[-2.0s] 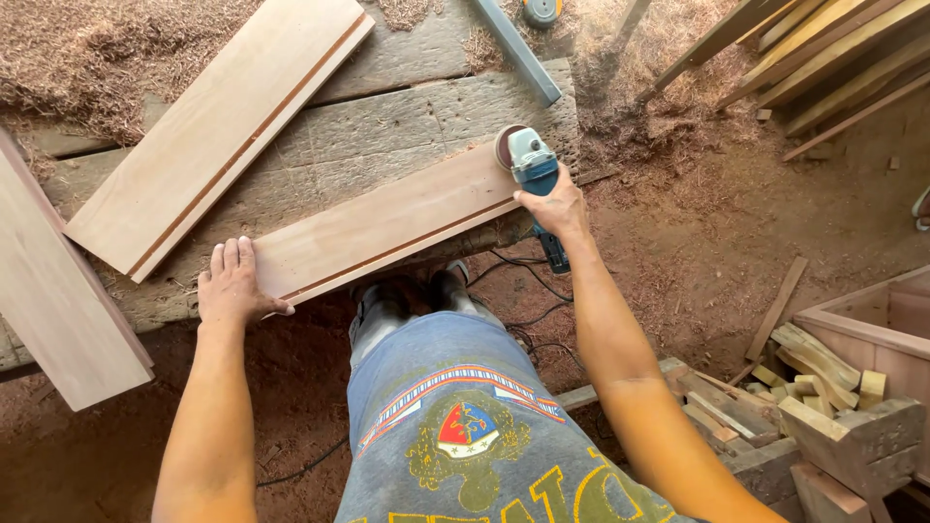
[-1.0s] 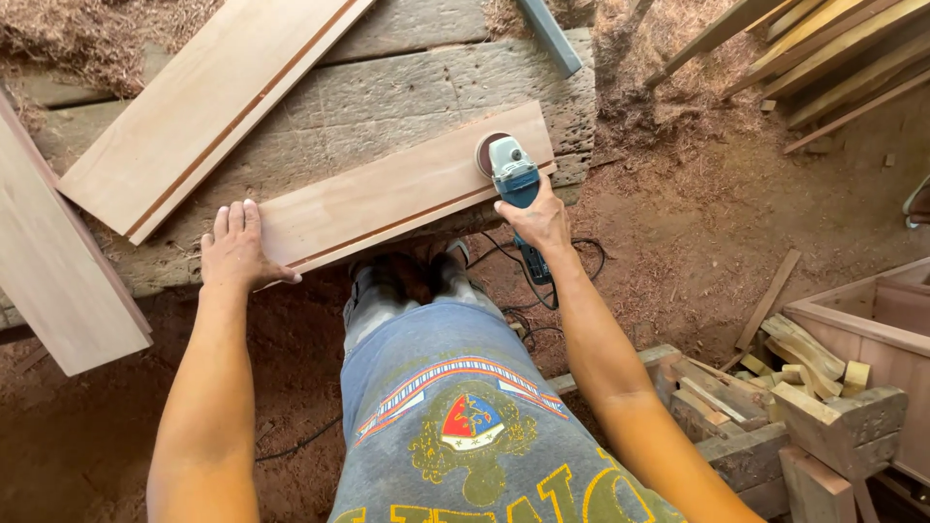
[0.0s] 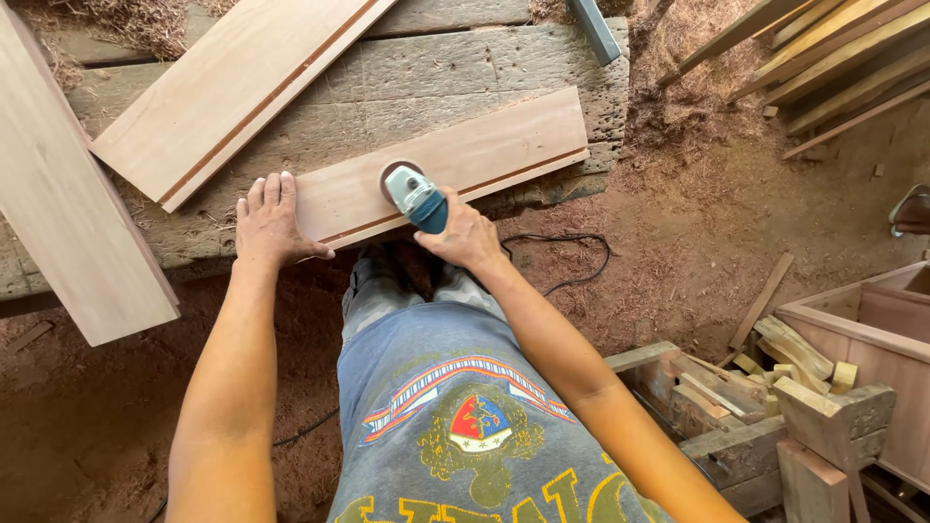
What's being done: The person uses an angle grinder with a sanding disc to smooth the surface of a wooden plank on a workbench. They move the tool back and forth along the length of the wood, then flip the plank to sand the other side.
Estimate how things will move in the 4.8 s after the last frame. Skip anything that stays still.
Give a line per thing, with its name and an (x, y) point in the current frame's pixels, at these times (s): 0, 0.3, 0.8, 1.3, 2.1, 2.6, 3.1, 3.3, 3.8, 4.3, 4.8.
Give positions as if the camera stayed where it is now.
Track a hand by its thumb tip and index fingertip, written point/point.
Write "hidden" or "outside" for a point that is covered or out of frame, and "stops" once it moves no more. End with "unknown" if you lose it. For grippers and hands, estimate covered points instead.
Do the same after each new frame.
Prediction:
teal angle grinder with sanding disc: (427, 209) (464, 200) (566, 176) (519, 169) (478, 168) (581, 151) (588, 187) (571, 199) (483, 212) (569, 194) (620, 146)
light wooden plank with dark stripe: (445, 161) (425, 172) (429, 172) (427, 175) (421, 177) (414, 181) (415, 178) (416, 175) (417, 171) (414, 177) (413, 178)
left hand: (330, 261)/(284, 172) (329, 263)/(284, 173) (325, 264)/(279, 173) (313, 271)/(265, 181) (313, 269)/(265, 181) (309, 270)/(263, 181) stops
right hand: (419, 236)/(441, 187) (451, 224)/(477, 176) (545, 190)/(575, 168) (501, 189)/(533, 156) (463, 192)/(490, 157) (556, 162)/(587, 141) (567, 198)/(595, 180) (551, 214)/(586, 188) (477, 233)/(507, 192) (550, 212)/(583, 181) (595, 162)/(619, 147)

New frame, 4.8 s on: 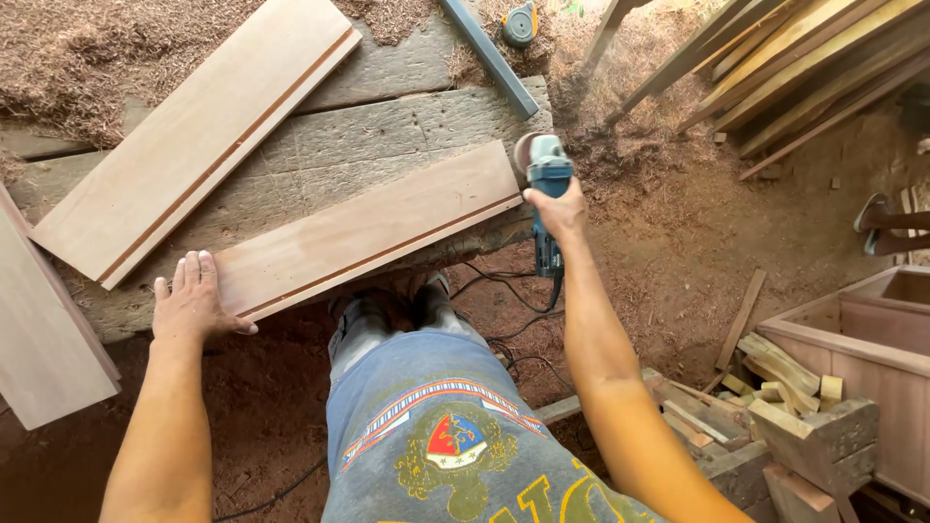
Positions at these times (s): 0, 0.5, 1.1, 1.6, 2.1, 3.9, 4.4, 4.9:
teal angle grinder with sanding disc: (549, 185) (533, 220) (428, 253) (389, 234) (417, 224) (348, 160) (332, 136) (330, 140)
light wooden plank with dark stripe: (368, 231) (398, 217) (415, 197) (444, 181) stops
left hand: (255, 334)/(203, 250) (296, 321)/(242, 239) (315, 307)/(260, 235) (396, 342)/(359, 281) (402, 337)/(404, 311) (370, 206)/(310, 162) (346, 191)/(289, 147) (347, 192)/(294, 153)
right hand: (527, 202)/(551, 186) (513, 230)/(537, 218) (417, 275)/(446, 232) (368, 257)/(389, 225) (407, 226)/(408, 213) unknown

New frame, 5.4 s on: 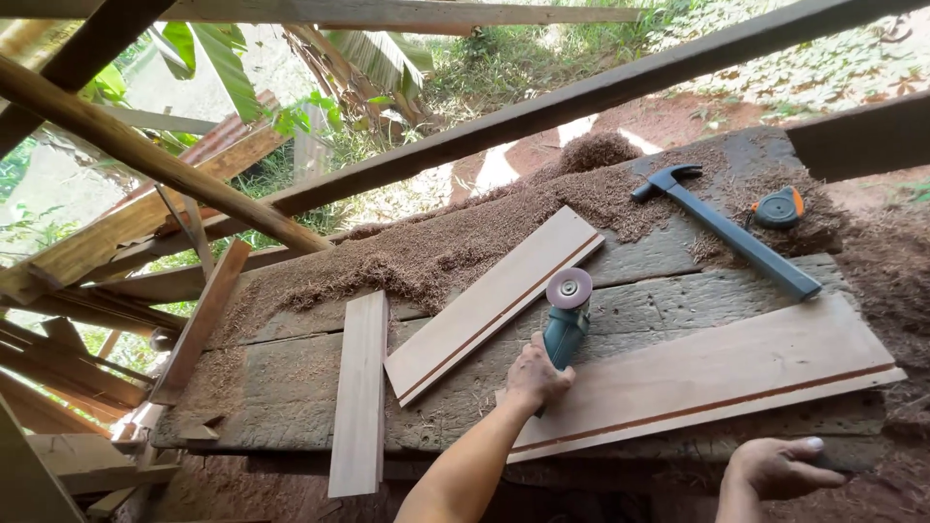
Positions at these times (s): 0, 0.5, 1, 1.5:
right hand: (813, 445)/(852, 485) (805, 439)/(840, 475) (799, 431)/(830, 466) (788, 427)/(810, 455)

